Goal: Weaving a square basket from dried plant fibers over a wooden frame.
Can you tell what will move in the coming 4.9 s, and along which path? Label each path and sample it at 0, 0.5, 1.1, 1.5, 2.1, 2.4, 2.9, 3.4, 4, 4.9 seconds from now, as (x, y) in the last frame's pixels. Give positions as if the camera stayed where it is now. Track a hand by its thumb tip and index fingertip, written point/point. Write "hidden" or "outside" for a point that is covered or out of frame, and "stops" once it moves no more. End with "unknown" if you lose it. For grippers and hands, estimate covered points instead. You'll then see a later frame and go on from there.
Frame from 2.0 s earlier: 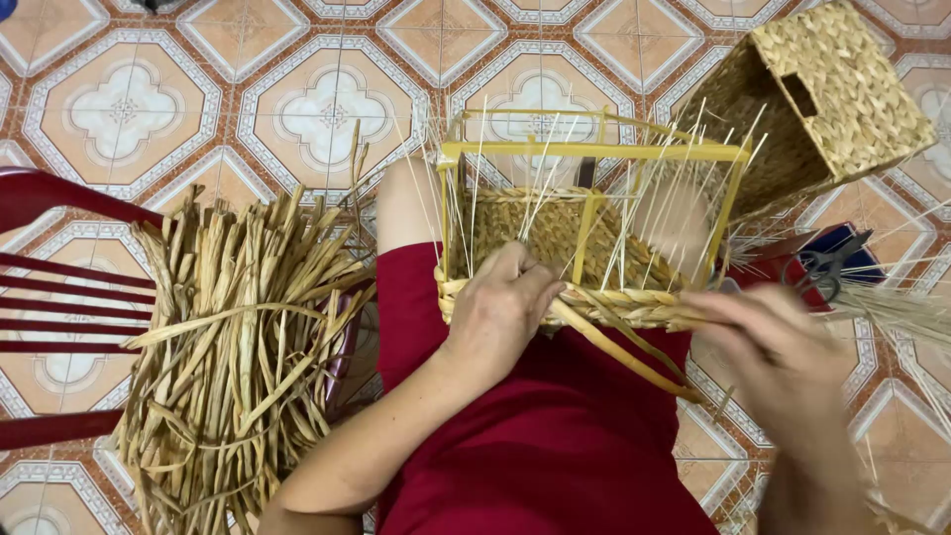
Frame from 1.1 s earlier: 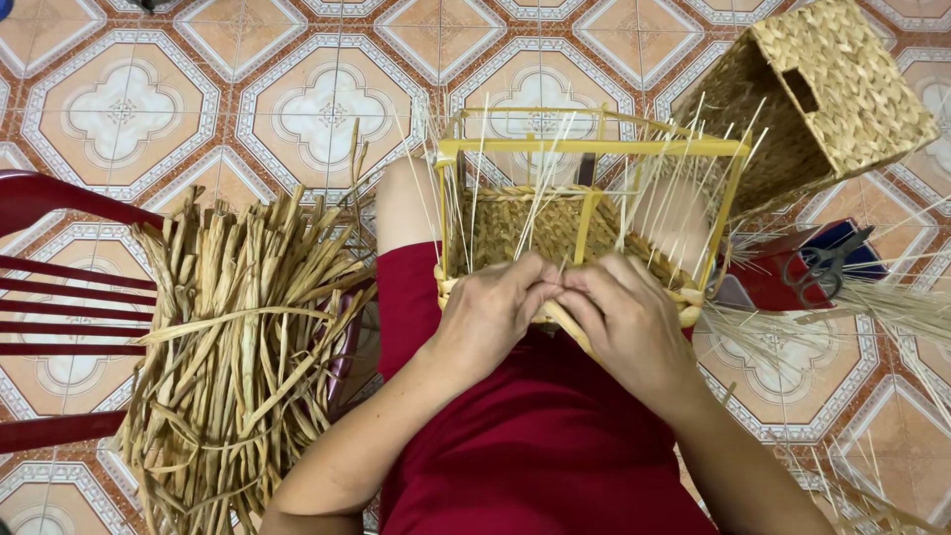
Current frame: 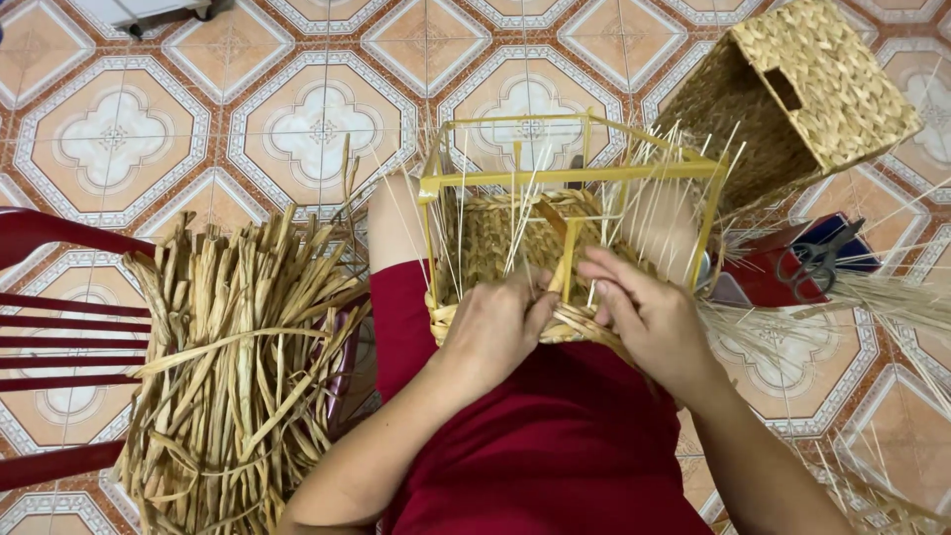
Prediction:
left hand: (552, 297)/(543, 279) (551, 295)/(549, 295) (559, 334)/(559, 279) (540, 315)/(582, 293) (575, 300)/(565, 302) (565, 301)/(564, 297) (571, 293)/(570, 287) (578, 290)/(583, 286) (598, 300)/(575, 306) (600, 302)/(595, 294)
right hand: (599, 285)/(590, 249) (595, 272)/(584, 254) (650, 304)/(653, 305) (608, 368)/(626, 335) (622, 346)/(622, 327) (604, 288)/(591, 274) (664, 327)/(644, 327) (673, 319)/(684, 309) (645, 317)/(645, 301) (635, 333)/(641, 330)

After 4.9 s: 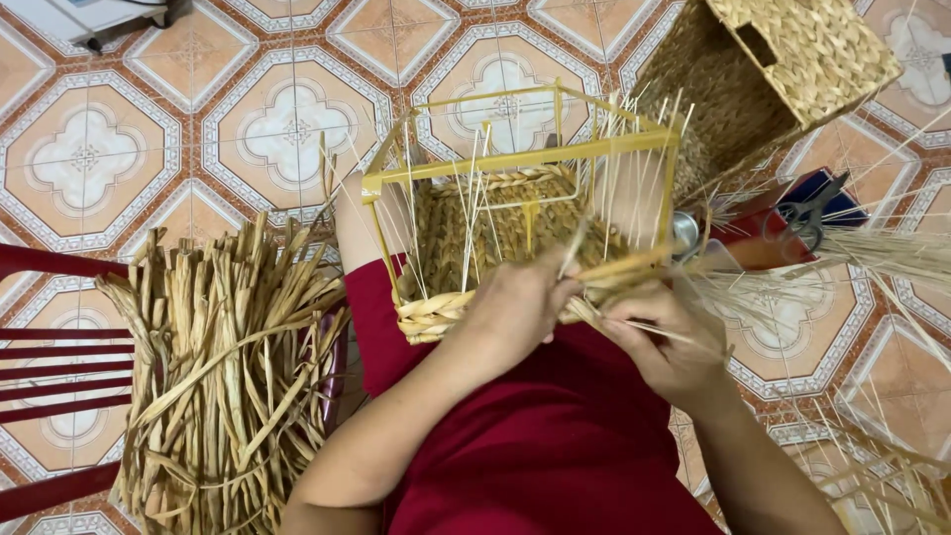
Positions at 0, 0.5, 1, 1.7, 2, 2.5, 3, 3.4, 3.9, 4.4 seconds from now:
left hand: (579, 285)/(573, 277) (568, 279)/(561, 268) (570, 275)/(580, 276) (528, 270)/(524, 255) (566, 291)/(571, 243) (580, 285)/(570, 286) (584, 270)/(591, 248) (616, 283)/(623, 281) (563, 273)/(559, 261) (640, 298)/(630, 293)
right hand: (613, 314)/(619, 310) (581, 300)/(588, 280) (604, 304)/(617, 276) (648, 328)/(659, 304) (632, 351)/(640, 329) (621, 274)/(611, 247) (698, 277)/(667, 278) (668, 305)/(665, 291) (621, 359)/(657, 290) (657, 301)/(654, 285)

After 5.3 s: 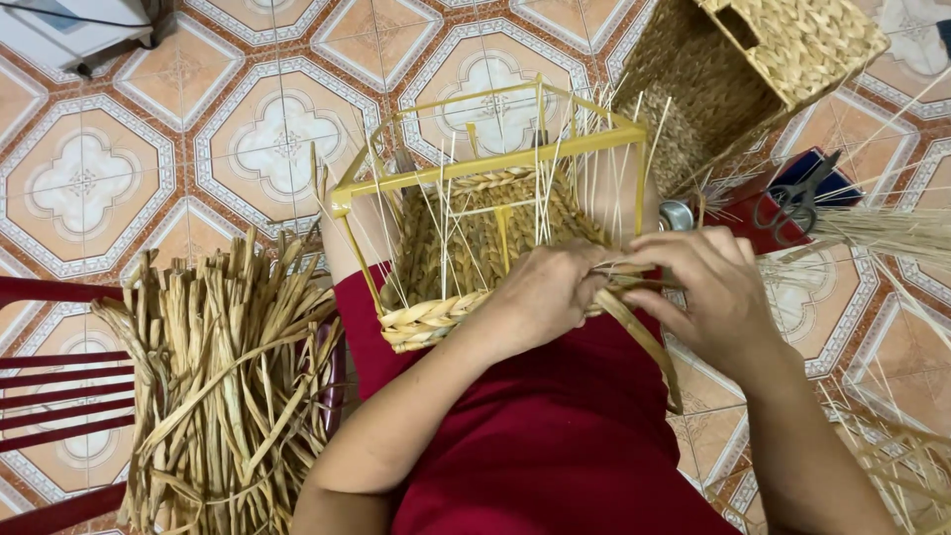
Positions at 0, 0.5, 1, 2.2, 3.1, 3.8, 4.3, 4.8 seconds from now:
partly woven basket with yellow frame: (496, 220) (497, 218) (525, 230) (488, 225) (488, 225) (489, 214) stops
long dried fiber strand: hidden hidden hidden (543, 307) (619, 353) (627, 277) (621, 280) (640, 280)
left hand: (576, 285)/(605, 273) (606, 270)/(615, 259) (240, 322)/(236, 312) (428, 374)/(437, 355) (604, 367)/(607, 338) (595, 290)/(586, 284) (599, 283)/(586, 282) (598, 264)/(594, 257)
right hand: (624, 300)/(636, 263) (638, 281)/(639, 268) (719, 279)/(713, 265) (490, 334)/(466, 328) (617, 368)/(623, 336) (642, 278)/(644, 258) (598, 285)/(611, 271) (625, 356)/(631, 328)

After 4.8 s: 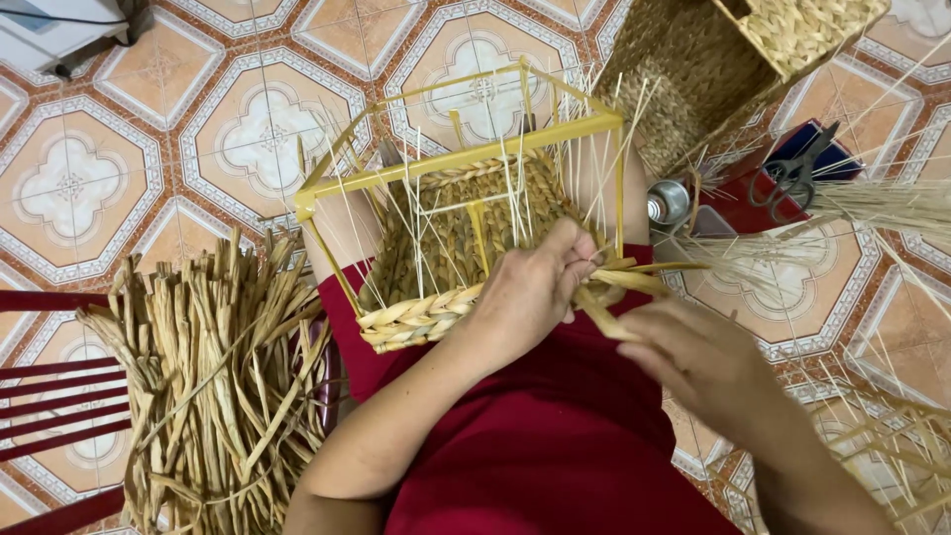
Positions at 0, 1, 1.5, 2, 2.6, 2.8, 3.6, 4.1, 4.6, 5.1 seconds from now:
partly woven basket with yellow frame: (473, 214) (473, 223) (474, 219) (471, 221) (477, 221) (471, 223) (516, 180) (504, 217) (498, 209) (499, 209)
long dried fiber strand: (632, 278) (639, 287) (648, 298) (646, 303) (644, 246) (624, 267) (509, 383) (438, 430) (460, 418) (451, 424)
left hand: (588, 262)/(584, 256) (586, 253)/(584, 254) (594, 253)/(598, 240) (566, 266)/(595, 233) (640, 260)/(616, 231) (626, 239)/(627, 224) (341, 262)/(330, 245) (351, 291)/(345, 267) (362, 283)/(357, 271) (362, 280)/(358, 269)
right hand: (619, 356)/(624, 327) (624, 221)/(620, 175) (701, 229)/(701, 222) (688, 274)/(654, 281) (623, 246)/(624, 244) (649, 235)/(654, 206) (723, 196)/(711, 171) (655, 247)/(665, 226) (643, 235)/(663, 203) (366, 232)/(328, 212)

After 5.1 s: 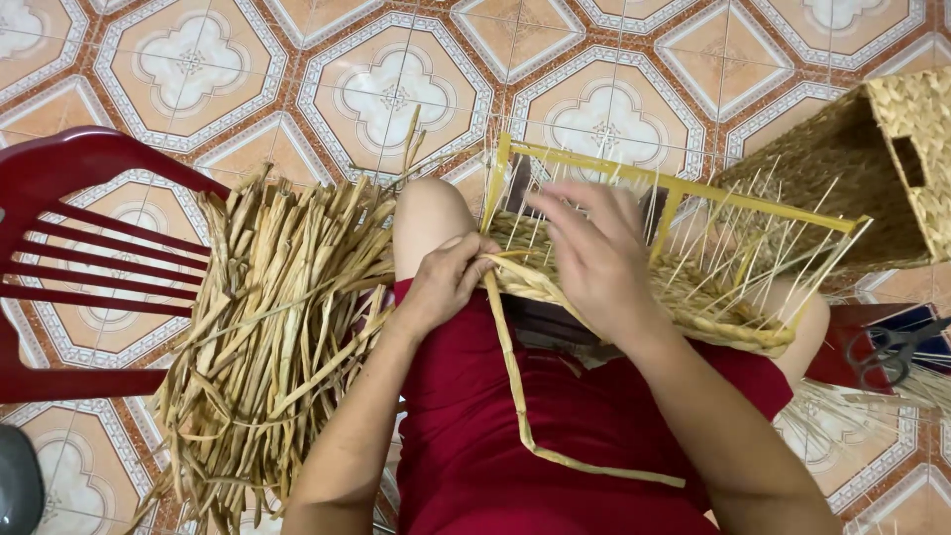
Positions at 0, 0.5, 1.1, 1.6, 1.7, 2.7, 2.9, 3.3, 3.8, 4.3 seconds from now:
long dried fiber strand: (526, 431) (521, 432) (505, 428) (513, 423) (517, 423) (588, 259) (635, 296) (579, 283) (624, 301) (591, 287)
left hand: (493, 261)/(492, 250) (488, 253)/(489, 240) (485, 243)/(492, 238) (501, 253)/(518, 239) (501, 246)/(511, 239) (500, 244)/(504, 240) (510, 247)/(514, 245) (523, 252)/(531, 248) (521, 252)/(528, 231) (530, 250)/(521, 250)
right hand: (552, 225)/(534, 193) (552, 251)/(534, 240) (542, 246)/(539, 236) (518, 282)/(536, 244) (523, 277)/(531, 258) (528, 248)/(525, 240) (507, 292)/(507, 280) (588, 283)/(596, 272) (528, 298)/(540, 274) (596, 270)/(593, 266)

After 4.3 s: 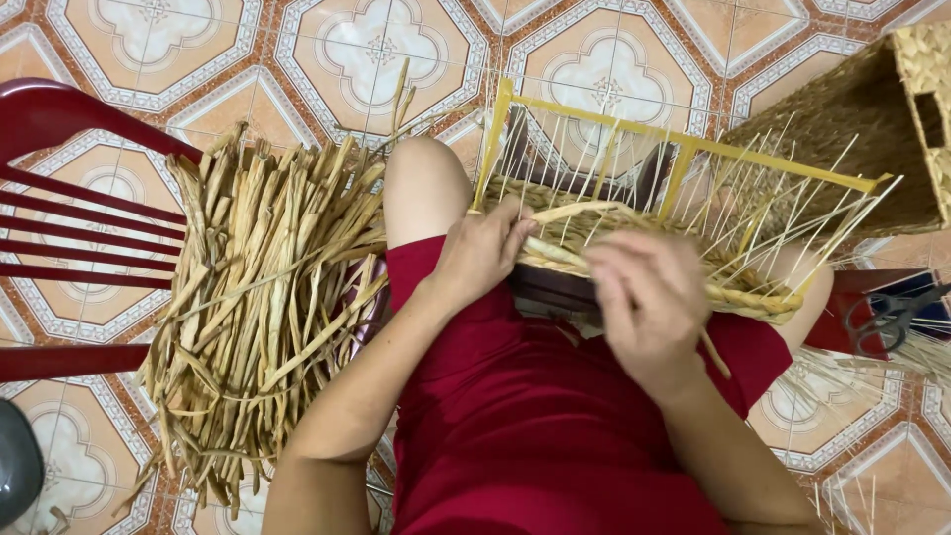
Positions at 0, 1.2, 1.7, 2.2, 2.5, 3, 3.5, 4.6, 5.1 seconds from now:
long dried fiber strand: (594, 265) (579, 265) (588, 264) (602, 270) (578, 266) (578, 268) (588, 285) (616, 249) (648, 222)
left hand: (531, 224)/(521, 225) (541, 233)/(546, 227) (530, 212)/(527, 205) (559, 250)/(555, 244) (554, 233)/(544, 226) (555, 242)/(552, 233) (558, 236)/(565, 233) (587, 253)/(578, 240) (575, 239)/(572, 231)
right hand: (606, 250)/(603, 245) (593, 269)/(598, 236) (605, 268)/(611, 263) (624, 265)/(618, 256) (588, 265)/(583, 247) (578, 241)/(569, 214) (621, 278)/(623, 244) (630, 269)/(635, 249) (641, 234)/(632, 226)

